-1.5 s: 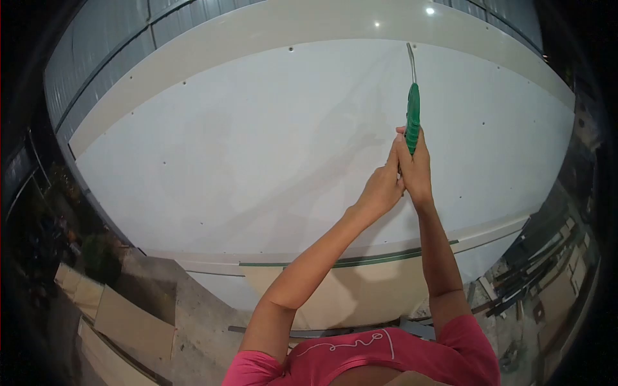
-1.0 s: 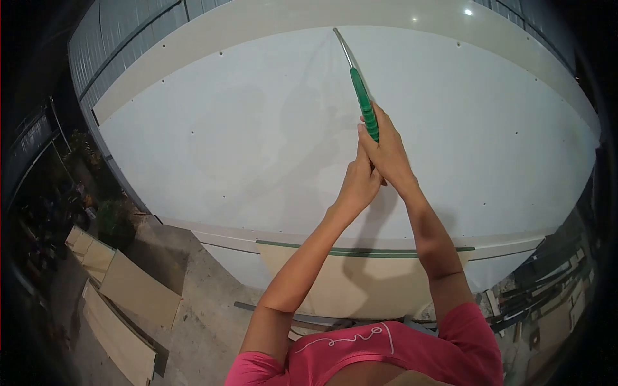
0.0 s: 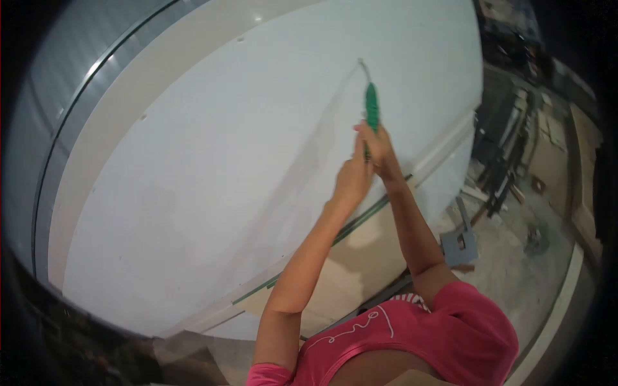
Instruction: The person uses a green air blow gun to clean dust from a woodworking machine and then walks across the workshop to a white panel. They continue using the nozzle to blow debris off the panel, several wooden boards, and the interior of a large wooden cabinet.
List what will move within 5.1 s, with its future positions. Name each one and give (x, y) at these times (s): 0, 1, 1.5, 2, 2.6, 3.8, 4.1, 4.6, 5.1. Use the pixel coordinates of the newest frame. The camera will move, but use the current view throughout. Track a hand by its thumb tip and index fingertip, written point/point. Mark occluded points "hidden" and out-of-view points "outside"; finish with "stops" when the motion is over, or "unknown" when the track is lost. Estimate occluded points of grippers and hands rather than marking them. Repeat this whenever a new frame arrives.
green spray gun with metal nozzle: (372, 106) (378, 112) (354, 111) (171, 184) (123, 234) (101, 271) (103, 271) (94, 288) (90, 288)
left hand: (367, 164)/(360, 135) (386, 163)/(380, 145) (377, 172)/(369, 154) (209, 239)/(190, 213) (155, 272)/(140, 251) (128, 295)/(121, 281) (130, 295)/(121, 281) (116, 301)/(113, 292) (109, 303)/(104, 294)
right hand: (362, 124)/(359, 125) (373, 133)/(375, 131) (352, 140)/(356, 127) (168, 220)/(171, 194) (129, 256)/(132, 235) (108, 285)/(108, 265) (110, 286)/(109, 267) (101, 299)/(98, 280) (97, 293)/(93, 277)

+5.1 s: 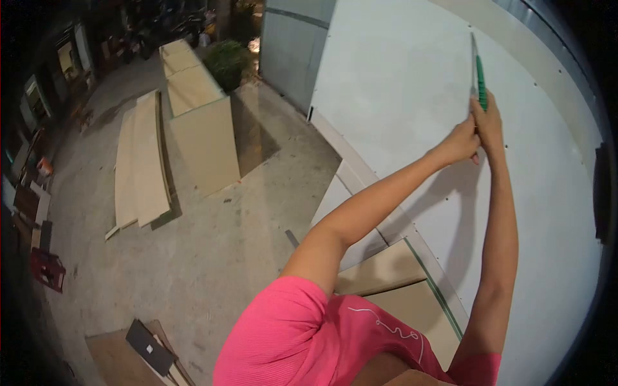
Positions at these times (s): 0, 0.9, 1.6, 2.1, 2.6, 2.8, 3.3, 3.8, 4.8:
green spray gun with metal nozzle: (481, 84) (501, 134) (343, 289) (227, 273) (149, 185) (139, 152) (149, 123) (155, 126) (154, 111)
left hand: (480, 133)/(482, 117) (485, 184)/(489, 162) (318, 324)/(325, 318) (213, 312)/(227, 303) (143, 217)/(151, 215) (133, 175)/(140, 170) (142, 142)/(147, 136) (150, 145)/(155, 140) (150, 130)/(155, 122)
right hand: (473, 96)/(483, 88) (491, 143)/(500, 136) (323, 299)/(332, 293) (210, 281)/(220, 278) (136, 192)/(144, 195) (133, 161)/(139, 163) (143, 130)/(149, 132) (148, 131)/(154, 135) (148, 118)/(155, 114)

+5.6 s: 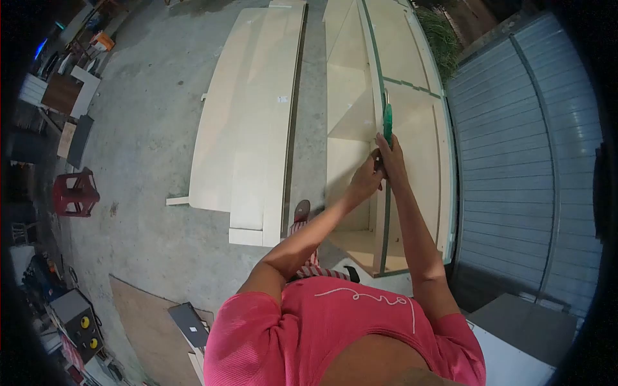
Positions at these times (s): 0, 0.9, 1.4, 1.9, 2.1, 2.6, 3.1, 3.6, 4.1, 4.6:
green spray gun with metal nozzle: (387, 124) (410, 114) (442, 250) (436, 269) (437, 268) (457, 161) (447, 112) (456, 146) (412, 336) outside
left hand: (381, 167)/(384, 149) (395, 147)/(400, 138) (419, 256)/(429, 252) (411, 273)/(419, 267) (410, 275)/(416, 268) (437, 185)/(444, 179) (438, 125)/(439, 127) (441, 167)/(445, 163) (380, 345)/(397, 332) outside
right hand: (379, 135)/(380, 136) (403, 119)/(403, 123) (441, 246)/(433, 246) (431, 264)/(428, 263) (431, 265)/(428, 263) (450, 165)/(450, 163) (438, 111)/(440, 116) (449, 147)/(445, 149) (402, 339)/(403, 333) outside

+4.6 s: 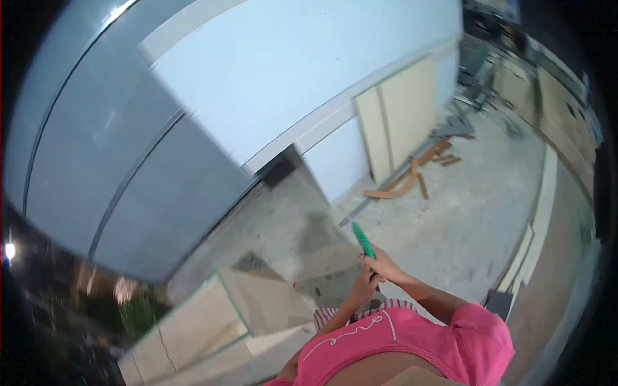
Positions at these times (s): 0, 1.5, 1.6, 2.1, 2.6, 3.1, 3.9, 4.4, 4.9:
green spray gun with metal nozzle: (364, 241) (336, 25) (335, 25) (337, 30) (290, 9) (288, 12) outside outside (356, 35)
left hand: (381, 275)/(378, 263) (346, 45)/(344, 41) (346, 46)/(343, 41) (349, 48)/(345, 44) (313, 25)/(309, 22) (310, 31)/(304, 25) (329, 3)/outside (336, 1)/outside (369, 55)/(361, 49)
right hand: (365, 257)/(365, 255) (335, 34)/(335, 35) (335, 34)/(335, 35) (337, 38)/(337, 34) (295, 17)/(292, 10) (293, 19)/(288, 13) outside outside (356, 39)/(351, 39)

